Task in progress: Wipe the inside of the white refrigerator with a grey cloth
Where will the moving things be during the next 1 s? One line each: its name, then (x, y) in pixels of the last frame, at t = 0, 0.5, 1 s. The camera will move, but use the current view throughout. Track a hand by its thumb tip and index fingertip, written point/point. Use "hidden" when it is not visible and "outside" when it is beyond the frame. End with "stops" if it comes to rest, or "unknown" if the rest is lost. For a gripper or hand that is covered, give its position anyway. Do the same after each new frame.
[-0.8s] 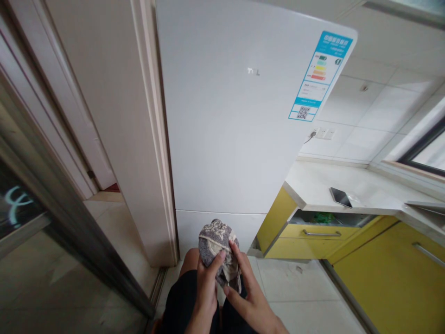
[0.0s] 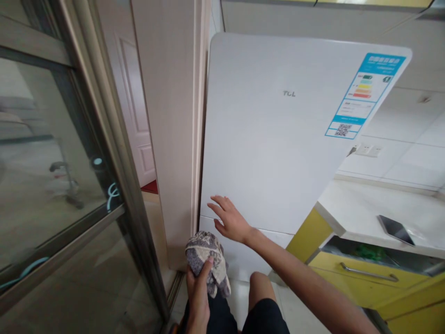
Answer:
grey patterned cloth: (207, 261) (198, 261) (195, 263)
left hand: (209, 256)/(201, 252) (199, 257)/(191, 256) (194, 259)/(188, 256)
right hand: (219, 224)/(208, 208) (201, 194)/(197, 191) (198, 192)/(195, 189)

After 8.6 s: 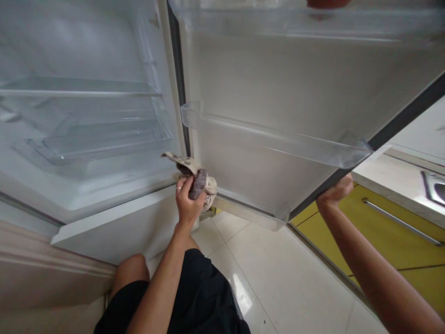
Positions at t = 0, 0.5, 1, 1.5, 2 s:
grey patterned cloth: (196, 182) (211, 195) (257, 215) (263, 204) (205, 154)
left hand: (202, 190)/(197, 177) (225, 192)/(224, 193) (275, 211)/(272, 216) (267, 186)/(272, 188) (195, 153)/(184, 143)

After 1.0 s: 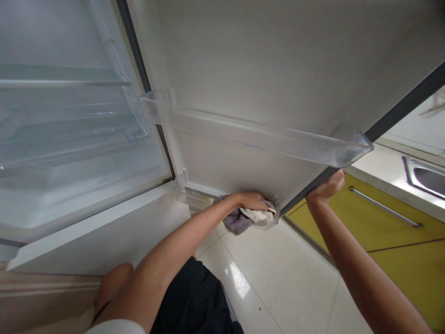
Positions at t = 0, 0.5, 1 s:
grey patterned cloth: (247, 215) (252, 204) (183, 155)
white upper refrigerator door: (257, 93) (257, 95) (267, 98)
left hand: (265, 211)/(262, 215) (255, 185)/(261, 186) (170, 155)/(156, 144)

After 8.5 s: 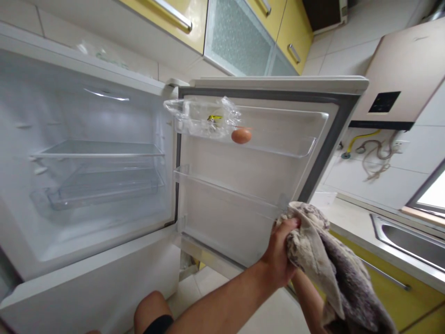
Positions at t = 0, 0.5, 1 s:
grey patterned cloth: (330, 269) (287, 269) (183, 156)
left hand: (301, 215)/(309, 218) (261, 230)/(264, 229) (191, 151)/(173, 143)

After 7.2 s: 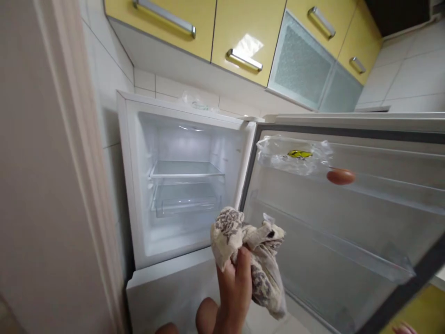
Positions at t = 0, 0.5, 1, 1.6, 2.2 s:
grey patterned cloth: (252, 255) (200, 268) (188, 269) (194, 261) (176, 251)
left hand: (241, 245)/(240, 235) (193, 266)/(193, 263) (182, 267)/(180, 263) (190, 255)/(186, 257) (165, 242)/(161, 241)

